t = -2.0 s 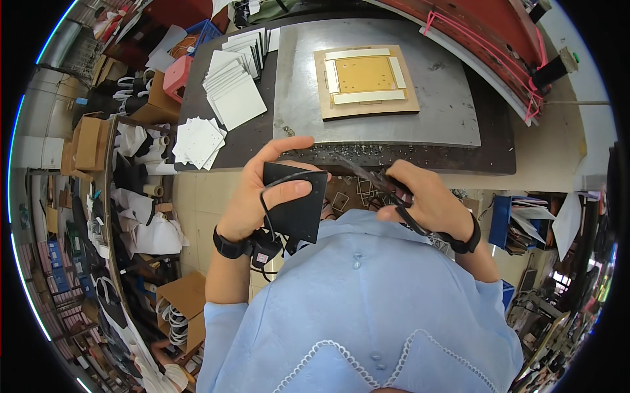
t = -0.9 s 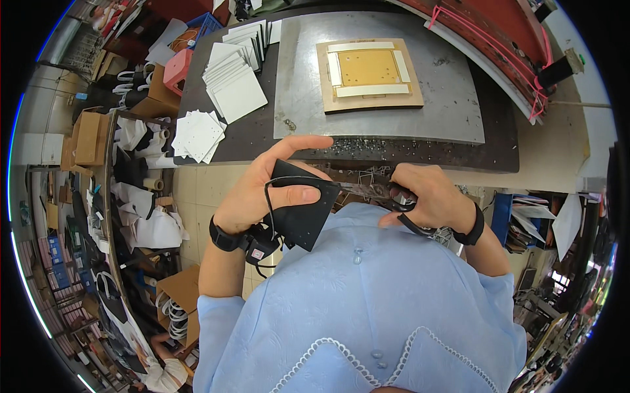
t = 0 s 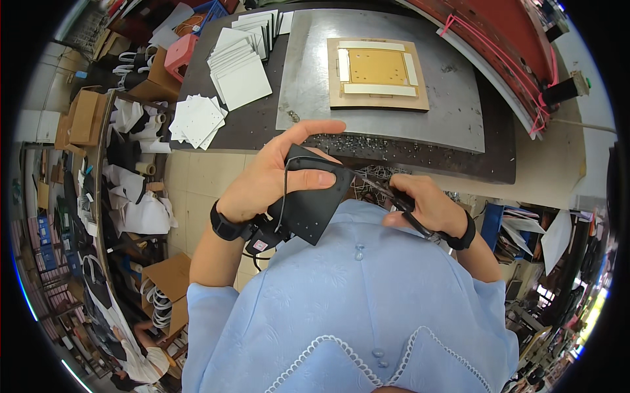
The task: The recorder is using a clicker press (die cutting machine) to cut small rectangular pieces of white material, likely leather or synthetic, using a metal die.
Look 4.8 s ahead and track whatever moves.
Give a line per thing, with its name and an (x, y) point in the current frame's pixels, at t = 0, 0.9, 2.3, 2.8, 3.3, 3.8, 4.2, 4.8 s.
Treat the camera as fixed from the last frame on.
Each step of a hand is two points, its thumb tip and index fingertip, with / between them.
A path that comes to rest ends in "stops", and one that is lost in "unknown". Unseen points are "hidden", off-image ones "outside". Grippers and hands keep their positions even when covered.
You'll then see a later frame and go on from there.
black-and-white perforated rectangular piece: (311, 197) (317, 200) (329, 177) (316, 174) (354, 151) (358, 173) (357, 170) (370, 193)
black-handled scissors: (390, 195) (407, 183) (500, 144) (500, 144) (500, 144) (496, 142) (502, 140) (415, 181)
thin offcut strip: (287, 167) (317, 179) (366, 177) hidden hidden hidden hidden hidden
left hand: (334, 183)/(337, 129) (335, 185)/(341, 135) (346, 175)/(343, 156) (332, 177)/(334, 163) (381, 213)/(392, 177) (356, 155)/(357, 135) (347, 143)/(352, 132) (364, 160)/(370, 153)
right hand: (381, 228)/(401, 199) (387, 209)/(412, 191) (386, 195)/(382, 158) (472, 201)/(473, 195) (397, 168)/(389, 162) (498, 149)/(507, 137) (500, 164)/(507, 157) (418, 201)/(434, 178)

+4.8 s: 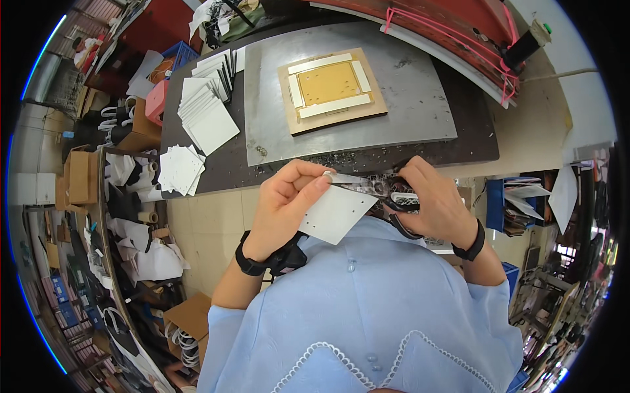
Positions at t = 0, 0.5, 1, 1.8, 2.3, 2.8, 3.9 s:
black-and-white perforated rectangular piece: (336, 211) (328, 217) (334, 214) (351, 213) (349, 220) (350, 221) (345, 211)
black-handled scissors: (380, 190) (368, 190) (378, 182) (390, 183) (387, 188) (388, 190) (469, 114)
left hand: (323, 183)/(329, 173) (314, 191)/(317, 184) (320, 187)/(326, 181) (334, 189)/(338, 181) (334, 192)/(336, 187) (336, 191)/(338, 189) (340, 184)/(343, 176)
right hand: (394, 206)/(403, 180) (385, 205)/(394, 179) (388, 197)/(403, 179) (395, 205)/(414, 173) (393, 206)/(416, 184) (393, 207)/(414, 187) (411, 170)/(399, 149)

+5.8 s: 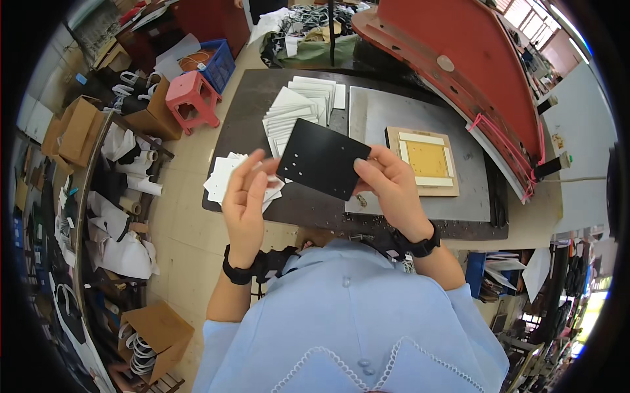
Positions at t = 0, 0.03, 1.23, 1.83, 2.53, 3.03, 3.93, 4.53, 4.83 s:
black-and-white perforated rectangular piece: (323, 159) (325, 160) (261, 184) (263, 182) (282, 183) (282, 183) (282, 183) (282, 183) hidden
wooden cutting die with yellow center: (425, 161) (425, 161) (425, 161) (425, 161) (425, 164) (425, 185) (431, 158) stops
left hand: (262, 179)/(263, 155) (266, 180)/(269, 156) (261, 206)/(259, 188) (266, 202)/(265, 187) (393, 194)/(383, 172) (377, 218)/(365, 194) (395, 181)/(383, 166) (399, 187)/(390, 171) (344, 171)/(324, 150)
right hand: (360, 161)/(350, 156) (363, 162)/(352, 158) (349, 174)/(354, 168) (355, 165)/(365, 153) (448, 184)/(453, 173) (452, 218)/(451, 195) (461, 181)/(452, 168) (464, 187)/(459, 175) (461, 197)/(460, 186)

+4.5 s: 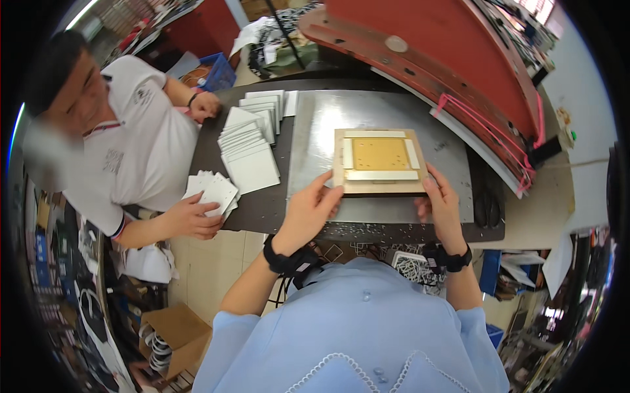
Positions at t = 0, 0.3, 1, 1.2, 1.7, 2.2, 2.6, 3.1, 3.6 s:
plain white rectangular sheet: (254, 171) (253, 169) (295, 184) (333, 191) (386, 170) (377, 159) (377, 160) (376, 160) (373, 152)
left hand: (337, 191)/(332, 174) (287, 180)/(266, 162) (317, 212)/(285, 158) (335, 209)/(307, 158) (337, 179)/(338, 166) (346, 178)/(348, 157) (351, 176)/(353, 154) (352, 190)/(353, 161) (345, 185)/(351, 160)
right hand: (427, 183)/(426, 168) (427, 195)/(427, 182) (346, 211)/(340, 203) (354, 200)/(352, 203) (409, 182)/(402, 182) (402, 164)/(399, 157) (400, 169)/(402, 155) (404, 180)/(408, 162) (399, 178)/(401, 156)

